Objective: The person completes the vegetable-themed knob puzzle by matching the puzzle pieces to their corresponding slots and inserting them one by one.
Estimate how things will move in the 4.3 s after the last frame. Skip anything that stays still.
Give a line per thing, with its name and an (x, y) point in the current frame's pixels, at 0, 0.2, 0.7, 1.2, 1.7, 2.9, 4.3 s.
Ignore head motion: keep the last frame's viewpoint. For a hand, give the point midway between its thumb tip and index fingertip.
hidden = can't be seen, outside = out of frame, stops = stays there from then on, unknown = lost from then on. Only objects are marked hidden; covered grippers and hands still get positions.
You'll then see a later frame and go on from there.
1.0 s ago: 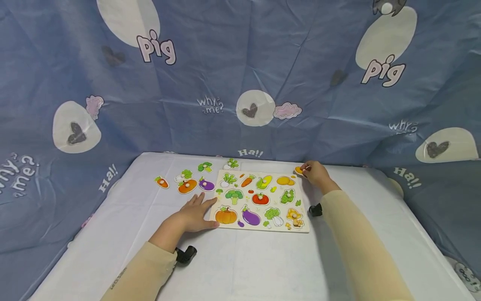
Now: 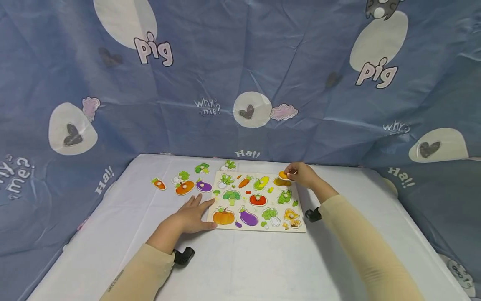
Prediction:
right hand: (281, 175) (278, 178) (275, 180) (276, 182) (275, 182) (292, 192) (295, 216)

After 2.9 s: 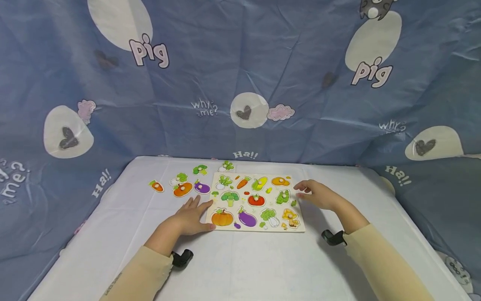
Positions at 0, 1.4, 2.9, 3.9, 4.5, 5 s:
right hand: (290, 192) (293, 215) stops

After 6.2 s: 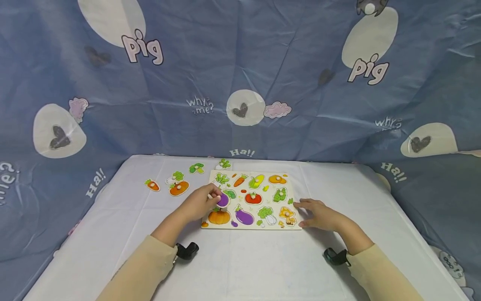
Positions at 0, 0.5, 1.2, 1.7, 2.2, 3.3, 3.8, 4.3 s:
purple eggplant puzzle piece: (221, 199) (231, 209) (238, 216) (242, 217) stops
left hand: (217, 197) (225, 207) (232, 214) (235, 215) (238, 216) (236, 216) (225, 212) (204, 198)

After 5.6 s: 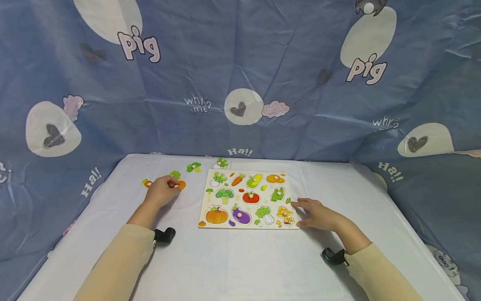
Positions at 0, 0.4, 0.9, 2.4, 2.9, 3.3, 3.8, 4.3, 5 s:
orange pumpkin puzzle piece: (177, 186) (176, 186) (177, 187) (198, 197) (211, 211) (215, 215) stops
left hand: (174, 187) (173, 187) (173, 187) (195, 198) (206, 210) (209, 215) stops

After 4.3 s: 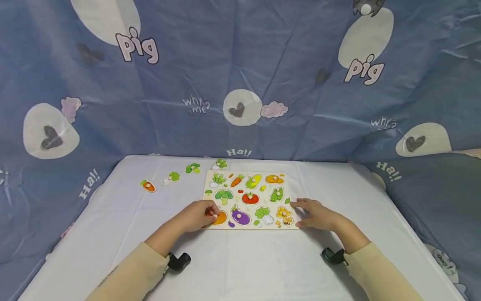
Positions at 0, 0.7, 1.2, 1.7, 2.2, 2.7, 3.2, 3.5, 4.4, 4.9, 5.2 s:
orange carrot puzzle piece: (148, 186) (148, 186) (148, 186) (148, 186) (148, 186) (148, 186) (150, 187) (150, 187) (161, 187) (180, 182) (191, 180)
left hand: (212, 217) (209, 215) (187, 202) (157, 184) (145, 180) (145, 184) (145, 186) (145, 186) (158, 185) (178, 180) (188, 178)

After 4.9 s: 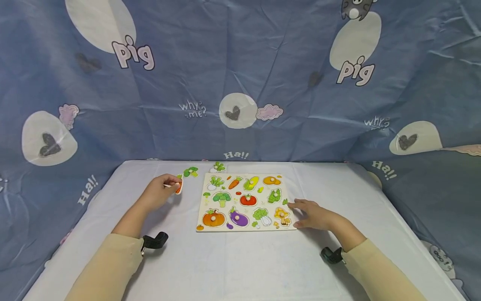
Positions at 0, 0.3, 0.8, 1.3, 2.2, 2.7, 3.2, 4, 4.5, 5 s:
orange carrot puzzle piece: (178, 185) (189, 183) (212, 183) (226, 183) (233, 183) stops
left hand: (176, 183) (186, 181) (210, 181) (223, 183) (229, 184) (230, 183) (230, 182) (219, 169) (211, 165) (213, 167)

